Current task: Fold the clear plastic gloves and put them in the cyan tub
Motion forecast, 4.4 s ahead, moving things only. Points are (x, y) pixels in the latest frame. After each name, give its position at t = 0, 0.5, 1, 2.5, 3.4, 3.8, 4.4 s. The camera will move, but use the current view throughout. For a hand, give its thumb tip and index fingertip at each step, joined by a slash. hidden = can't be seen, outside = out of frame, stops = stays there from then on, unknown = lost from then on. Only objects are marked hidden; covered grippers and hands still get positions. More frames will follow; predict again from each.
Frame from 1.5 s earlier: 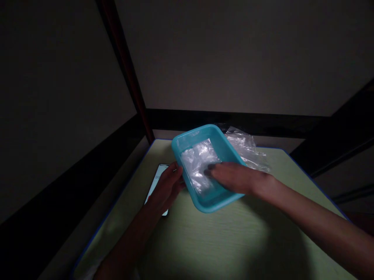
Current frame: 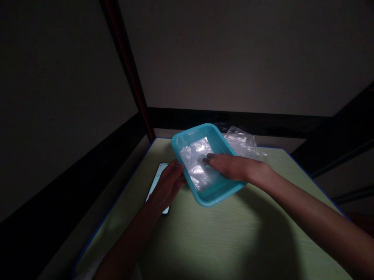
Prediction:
cyan plastic tub: (208, 163) (208, 164) (207, 163) (160, 142) stops
folded clear plastic glove: (199, 163) (198, 163) (199, 163) (161, 144) stops
clear plastic glove: hidden hidden hidden (225, 156) (225, 156) (225, 156) (226, 166)
left hand: (189, 165)/(187, 163) (188, 165)/(187, 163) (187, 165)/(185, 163) (157, 149)/(153, 154) (159, 154)/(154, 154) (167, 162)/(163, 159) (211, 187)/(213, 181)
right hand: (215, 167)/(203, 165) (212, 163)/(202, 162) (210, 155)/(198, 154) (218, 179)/(208, 183) (225, 197)/(219, 204) (236, 179)/(224, 172) (239, 196)/(225, 177)

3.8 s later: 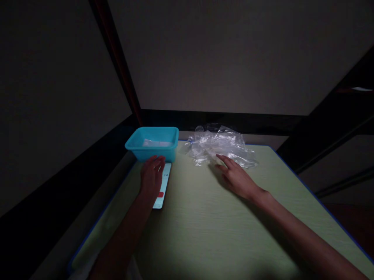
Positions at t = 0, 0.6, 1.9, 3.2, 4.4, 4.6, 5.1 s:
clear plastic glove: (214, 153) (215, 161) (218, 201) (229, 205) (216, 216) (216, 215) (213, 211)
left hand: (161, 161)/(157, 157) (202, 182)/(203, 176) (205, 192)/(198, 177) (197, 176)/(194, 177) (182, 186)/(193, 182) (200, 193)/(210, 193) (217, 216)/(220, 197)
right hand: (226, 174)/(215, 168) (228, 189)/(215, 172) (235, 196)/(229, 186) (262, 195)/(267, 190) (233, 214)/(225, 215) (223, 216)/(216, 215) (236, 198)/(230, 197)

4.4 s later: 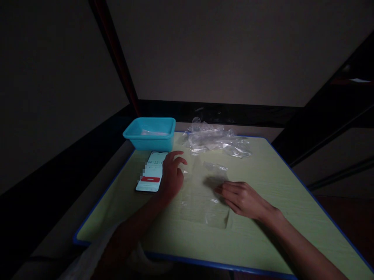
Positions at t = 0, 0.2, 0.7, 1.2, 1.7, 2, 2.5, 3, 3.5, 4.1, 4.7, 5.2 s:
clear plastic glove: (206, 194) (205, 195) (205, 193) (205, 195) (203, 198) (204, 199) (208, 209) stops
left hand: (177, 172)/(188, 168) (194, 178)/(203, 178) (210, 199)/(213, 183) (210, 204)/(214, 188) (212, 202)/(214, 194) (220, 227)/(225, 208) (226, 272)/(242, 236) (227, 275)/(243, 236) (228, 254)/(239, 224) (222, 220)/(222, 202) stops
right hand: (222, 195)/(216, 197) (213, 198)/(208, 198) (227, 184)/(223, 183) (236, 174)/(230, 172) (237, 173)/(234, 176) (237, 175)/(231, 174) (226, 176)/(221, 169) (246, 184)/(230, 169) (229, 180)/(227, 175) (226, 186)/(230, 186) (229, 180)/(230, 170) (238, 168)/(239, 158)

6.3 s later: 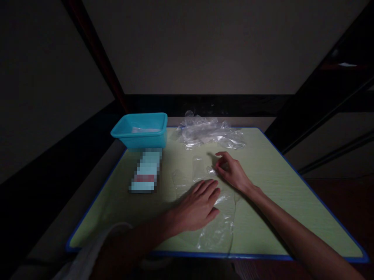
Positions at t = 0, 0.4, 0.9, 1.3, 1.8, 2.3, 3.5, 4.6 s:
clear plastic glove: (206, 204) (206, 204) (206, 204) (206, 204) (207, 204) (207, 204) (209, 203) (211, 189)
left hand: (219, 212)/(220, 193) (220, 212)/(220, 193) (220, 212)/(220, 193) (219, 213)/(220, 193) (220, 213)/(220, 193) (220, 216)/(221, 193) (221, 221)/(224, 194) (210, 197)/(209, 176)
right hand: (217, 167)/(214, 157) (215, 169)/(215, 170) (220, 163)/(220, 166) (227, 157)/(224, 159) (213, 174)/(207, 170) (214, 174)/(207, 162) (221, 164)/(218, 150) (214, 171)/(210, 158)

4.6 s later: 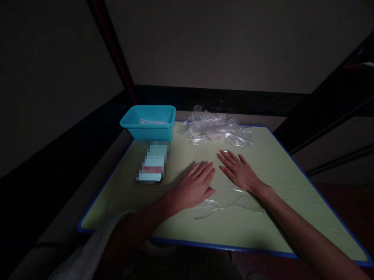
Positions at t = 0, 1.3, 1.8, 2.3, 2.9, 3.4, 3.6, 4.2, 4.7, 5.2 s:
left hand: (215, 192)/(215, 171) (213, 194)/(216, 172) (192, 169)/(190, 154) (192, 168)/(194, 169) (192, 167)/(195, 168) (193, 167)/(202, 152) (194, 168)/(204, 153) (191, 167)/(199, 155) (207, 185)/(207, 161) (191, 167)/(193, 148)
right hand: (220, 168)/(216, 155) (215, 173)/(209, 160) (217, 171)/(214, 158) (217, 165)/(213, 153) (224, 157)/(223, 154) (224, 168)/(217, 158) (223, 170)/(213, 167) (218, 177)/(213, 172) (221, 179)/(217, 173) (218, 182)/(216, 182)

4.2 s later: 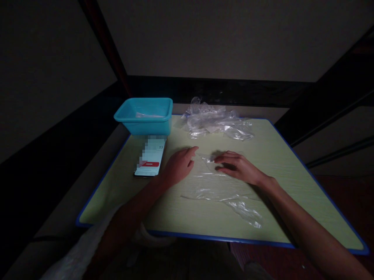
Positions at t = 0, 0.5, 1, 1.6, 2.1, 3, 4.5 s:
left hand: (190, 161)/(198, 149) (206, 178)/(206, 154) (189, 161)/(191, 141) (187, 159)/(193, 156) (190, 168)/(201, 158) (182, 158)/(187, 150) (216, 188)/(224, 186)
right hand: (216, 170)/(211, 166) (220, 173)/(216, 166) (217, 175)/(215, 176) (232, 169)/(230, 172) (216, 178)/(212, 166) (229, 166)/(223, 161) (253, 211)/(249, 218)

